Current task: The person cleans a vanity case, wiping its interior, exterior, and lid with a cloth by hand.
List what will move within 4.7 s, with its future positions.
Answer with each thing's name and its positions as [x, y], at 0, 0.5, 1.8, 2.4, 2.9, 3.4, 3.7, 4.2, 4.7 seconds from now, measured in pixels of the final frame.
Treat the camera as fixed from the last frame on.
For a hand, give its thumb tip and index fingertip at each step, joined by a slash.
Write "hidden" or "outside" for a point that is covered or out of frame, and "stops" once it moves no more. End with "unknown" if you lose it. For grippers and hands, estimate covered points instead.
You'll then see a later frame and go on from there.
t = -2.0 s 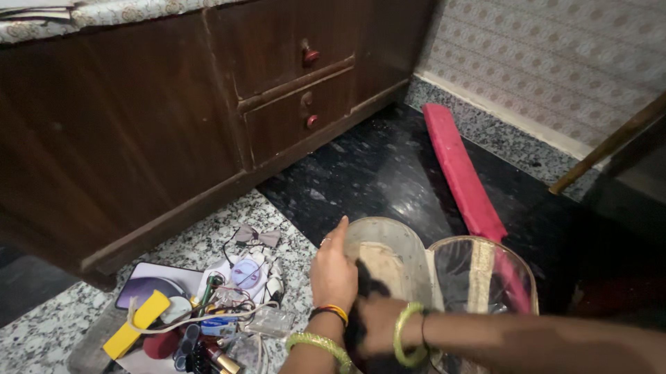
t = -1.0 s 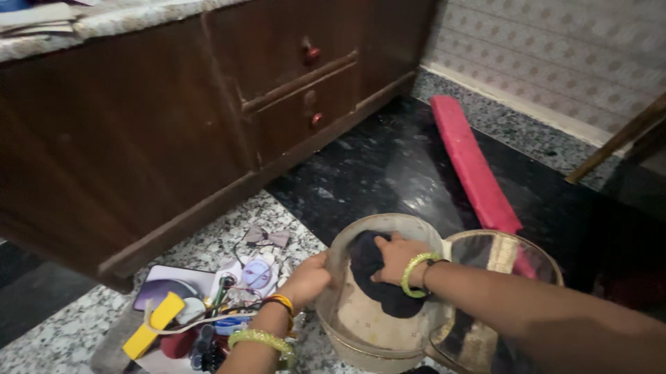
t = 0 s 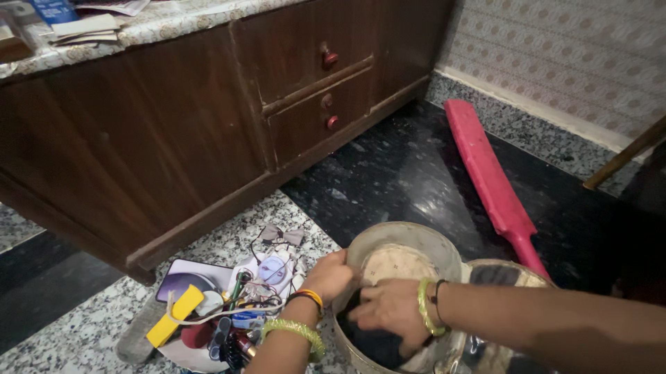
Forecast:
beige vanity case with clear lid: [400, 296] [401, 301] [403, 304] [410, 294] [406, 309] [410, 291] [407, 304] [412, 300] [415, 298]
black cloth: [373, 335] [382, 303] [381, 316] [379, 308] [398, 297] [376, 305] [384, 311] [404, 307] [400, 305]
left hand: [357, 272]/[361, 255] [357, 274]/[359, 258] [359, 265]/[364, 252] [360, 263]/[367, 247] [369, 266]/[371, 255] [366, 264]/[368, 249] [367, 265]/[370, 251] stops
right hand: [409, 351]/[365, 327] [399, 324]/[383, 289] [401, 337]/[370, 305] [374, 361]/[351, 341] [405, 315]/[388, 270] [394, 356]/[356, 317] [400, 337]/[380, 296] [390, 316]/[408, 290] [400, 313]/[382, 271]

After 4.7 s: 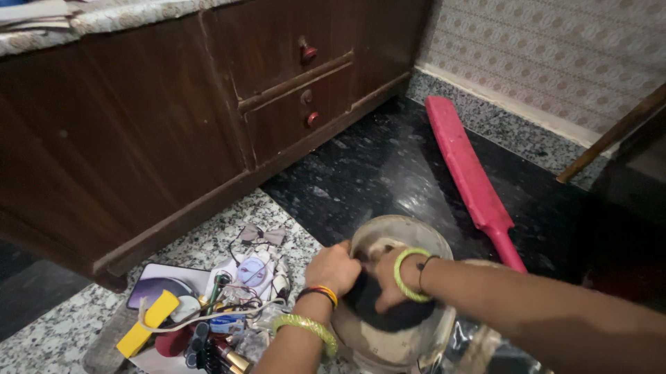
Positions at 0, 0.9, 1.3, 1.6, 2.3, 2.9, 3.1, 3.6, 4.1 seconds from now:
beige vanity case with clear lid: [395, 296] [392, 289] [393, 284] [394, 280] [393, 276] [377, 261] [360, 244] [389, 135] [393, 145]
black cloth: [381, 303] [372, 278] [382, 273] [377, 290] [446, 133] [450, 240] stops
left hand: [351, 262]/[352, 246] [350, 260]/[339, 250] [349, 257]/[341, 242] [351, 258]/[340, 243] [358, 255]/[339, 250] [340, 251]/[331, 251] [327, 224]/[326, 229] [268, 168]/[289, 196] [302, 150]/[328, 172]
right hand: [380, 311]/[362, 269] [383, 289]/[374, 253] [390, 267]/[380, 241] [379, 287]/[376, 256] [452, 130]/[464, 113] [387, 340]/[379, 296] [384, 299]/[376, 281] [481, 108]/[458, 111] [465, 118]/[438, 118]

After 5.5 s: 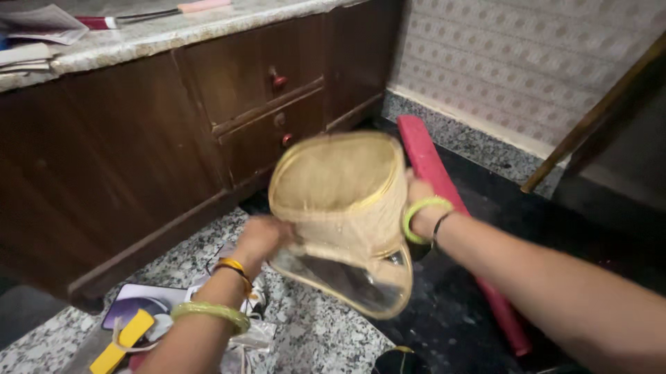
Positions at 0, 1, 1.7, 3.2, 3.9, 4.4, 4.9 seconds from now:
beige vanity case with clear lid: [341, 206] [318, 141] [314, 224] [298, 173] [292, 202] [311, 242] [348, 256]
black cloth: [401, 249] [401, 249] [401, 249] [401, 249] [430, 235] [437, 173] [496, 118]
left hand: [291, 229]/[294, 233] [229, 167]/[269, 192] [295, 218]/[253, 193] [339, 228]/[342, 225] [326, 257]/[333, 253] [349, 286]/[357, 282] [382, 310]/[384, 304]
right hand: [405, 172]/[384, 180] [370, 61]/[371, 83] [353, 264]/[358, 244] [374, 281]/[384, 244] [455, 205]/[459, 186] [466, 115]/[470, 93] [522, 50]/[547, 31]

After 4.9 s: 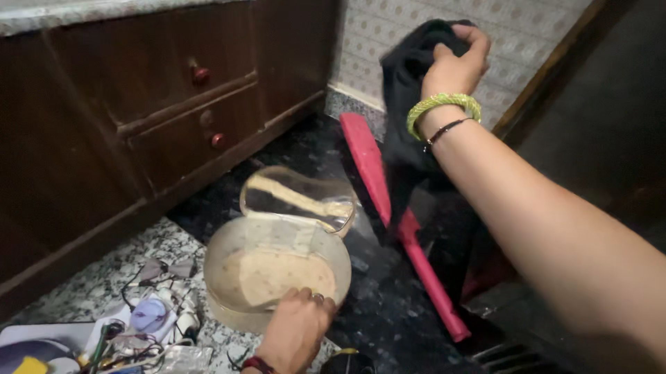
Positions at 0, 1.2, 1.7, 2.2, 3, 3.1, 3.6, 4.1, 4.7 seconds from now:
beige vanity case with clear lid: [278, 270] [256, 305] [267, 297] [274, 311] [266, 294] [264, 291] [290, 291] stops
black cloth: [416, 119] [196, 213] [229, 276] [270, 330] [274, 300] [284, 263] [291, 283] [295, 281] [298, 279]
left hand: [318, 323]/[321, 316] [202, 182]/[219, 179] [213, 263]/[194, 246] [205, 283]/[205, 258] [223, 276]/[212, 274] [226, 277]/[211, 272] [273, 302]/[271, 300] [282, 298]/[276, 293] [278, 314]/[275, 286]
right hand: [435, 53]/[455, 35] [227, 257]/[200, 147] [266, 272]/[236, 223] [291, 333]/[258, 323] [296, 297]/[275, 294] [307, 279]/[295, 266] [312, 287]/[295, 271] [308, 294]/[291, 274] [312, 293]/[292, 273]

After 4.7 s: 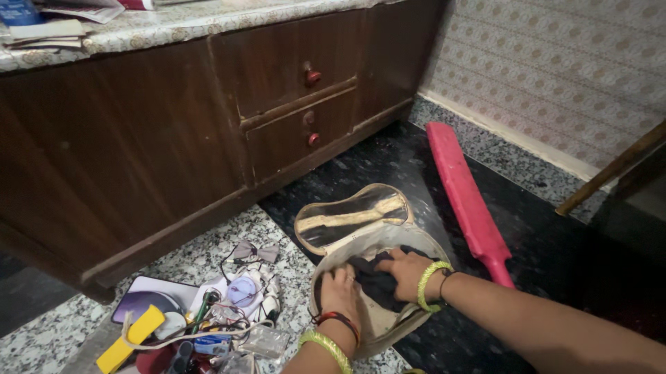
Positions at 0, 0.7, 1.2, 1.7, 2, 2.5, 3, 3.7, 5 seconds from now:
beige vanity case with clear lid: [379, 287] [371, 280] [369, 286] [378, 288] [374, 288] [373, 285] [373, 286] [374, 289] [375, 300]
black cloth: [383, 277] [403, 249] [390, 269] [372, 300] stops
left hand: [356, 307]/[354, 278] [348, 294]/[349, 277] [339, 285]/[341, 284] [324, 257]/[306, 248] [316, 259]/[324, 244] [323, 258]/[328, 245] [328, 258]/[326, 247] [317, 258]/[324, 245] [316, 264]/[326, 248]
right hand: [397, 294]/[376, 270] [413, 246]/[407, 227] [411, 278]/[388, 247] [359, 286]/[357, 276] [342, 266]/[355, 264] [338, 266]/[341, 265] [333, 263]/[346, 263] [349, 276]/[351, 270] [367, 282]/[374, 263]

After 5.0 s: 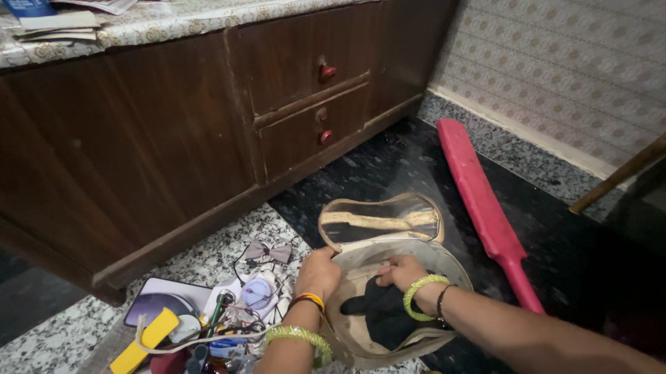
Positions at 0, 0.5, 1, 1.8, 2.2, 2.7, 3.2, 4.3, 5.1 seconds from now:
beige vanity case with clear lid: [393, 301] [395, 301] [397, 301] [407, 300] [407, 298] [413, 298] [402, 300] [400, 279] [388, 292]
black cloth: [389, 310] [387, 312] [400, 297] [403, 287] [382, 303] [392, 301] [409, 277] [530, 132] [402, 242]
left hand: [330, 264]/[340, 247] [328, 265]/[338, 247] [332, 268]/[339, 249] [341, 270]/[345, 252] [340, 271]/[344, 253] [344, 270]/[347, 250] [348, 287]/[345, 264] [336, 246]/[350, 237] [348, 264]/[345, 253]
right hand: [380, 281]/[387, 262] [362, 302]/[375, 265] [379, 297]/[391, 278] [394, 307]/[398, 282] [381, 335]/[359, 306] [383, 324]/[383, 283] [420, 274]/[401, 254] [534, 106]/[536, 77] [419, 259]/[399, 248]

